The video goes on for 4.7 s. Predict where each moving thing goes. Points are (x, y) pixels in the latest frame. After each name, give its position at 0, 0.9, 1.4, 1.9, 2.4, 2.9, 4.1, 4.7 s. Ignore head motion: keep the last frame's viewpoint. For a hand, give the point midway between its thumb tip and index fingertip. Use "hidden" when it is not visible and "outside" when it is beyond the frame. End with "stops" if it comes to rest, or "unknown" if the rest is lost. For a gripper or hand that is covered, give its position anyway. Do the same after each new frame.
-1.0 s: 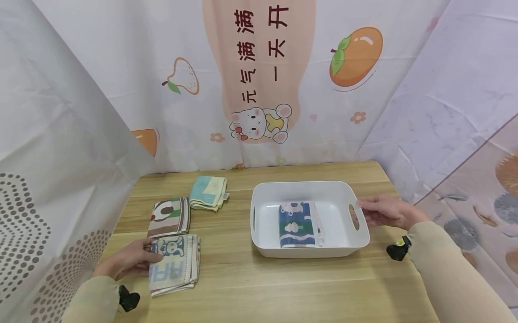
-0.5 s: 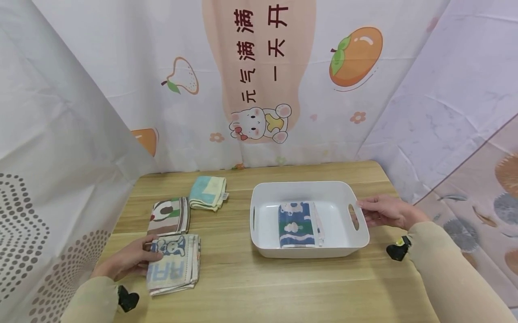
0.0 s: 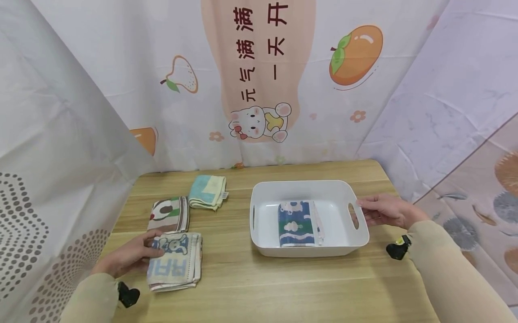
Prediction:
cream folded towel with blue rabbit and letters: (175, 260) (180, 249) (185, 238) (190, 228) (197, 219) (206, 213) (228, 207) (243, 206)
left hand: (160, 248) (166, 238) (168, 229) (172, 217) (179, 207) (186, 201) (209, 192) (223, 190)

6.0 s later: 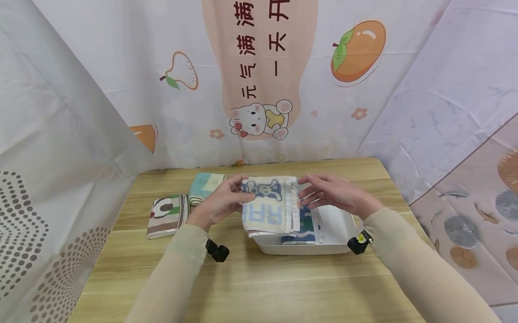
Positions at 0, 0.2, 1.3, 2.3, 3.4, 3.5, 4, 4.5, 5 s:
cream folded towel with blue rabbit and letters: (271, 205) (273, 205) (275, 205) (278, 203) (284, 202) (285, 202) (290, 203) (294, 202) (297, 204)
left hand: (253, 190) (255, 191) (257, 188) (260, 187) (265, 181) (266, 181) (271, 180) (276, 181) (279, 184)
right hand: (302, 181) (300, 180) (296, 182) (291, 193) (300, 186) (300, 185) (304, 184) (307, 185) (309, 188)

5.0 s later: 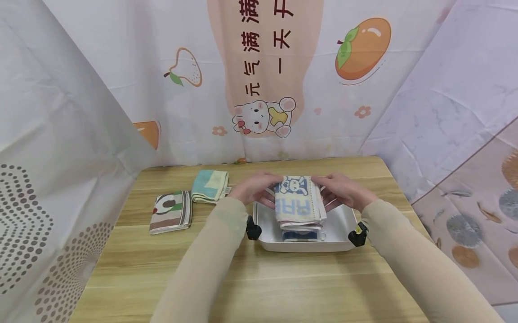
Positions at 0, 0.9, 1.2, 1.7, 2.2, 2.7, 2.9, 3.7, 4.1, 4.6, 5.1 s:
cream folded towel with blue rabbit and letters: (299, 202) (303, 206) (303, 208) (304, 211) (302, 213) stops
left hand: (282, 182) (286, 188) (287, 189) (286, 193) (284, 197) (283, 197) (284, 198) (284, 199) stops
right hand: (312, 186) (314, 191) (315, 192) (315, 196) (314, 199) (315, 202) (315, 202) (317, 205) stops

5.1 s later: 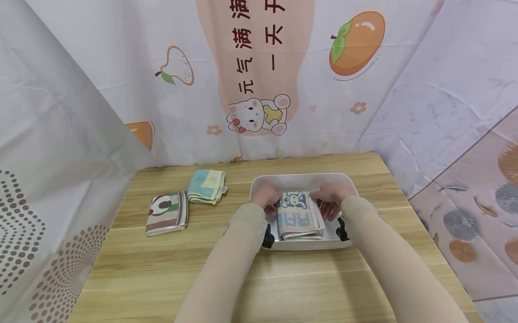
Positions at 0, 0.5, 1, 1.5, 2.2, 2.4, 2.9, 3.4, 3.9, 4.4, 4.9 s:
left hand: (278, 201) (279, 198) (277, 186) (266, 177) (244, 175) (239, 175) (228, 177) (218, 181) (210, 185) (208, 186) (206, 189)
right hand: (314, 204) (316, 202) (320, 194) (327, 189) (342, 183) (345, 182) (352, 184) (355, 186) (357, 190) (355, 193) (354, 194)

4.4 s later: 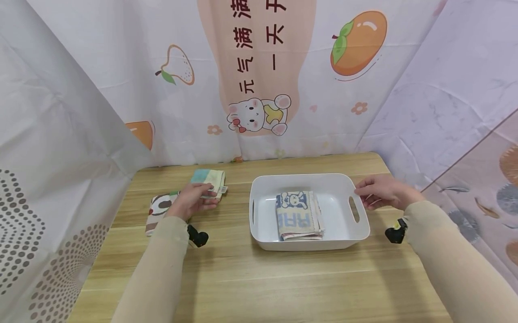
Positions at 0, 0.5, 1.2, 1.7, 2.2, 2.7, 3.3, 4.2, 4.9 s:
left hand: (208, 186) (206, 189) (199, 191) (189, 184) (179, 180) (179, 180) (183, 182) (191, 188) (191, 192)

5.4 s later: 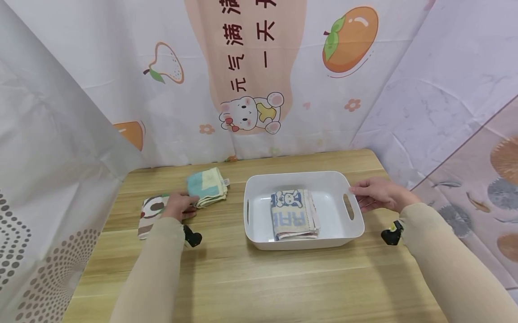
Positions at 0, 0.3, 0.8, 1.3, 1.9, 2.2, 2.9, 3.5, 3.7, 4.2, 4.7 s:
teal and pale yellow folded towel: (207, 187) (207, 187) (209, 189) (214, 192) (214, 193) (214, 194) (216, 193) (216, 194) (215, 194) (214, 194) (211, 191)
left hand: (188, 196) (191, 199) (198, 205) (201, 207) (201, 205) (198, 200) (198, 191) (197, 192) (196, 193) (194, 192) (191, 187)

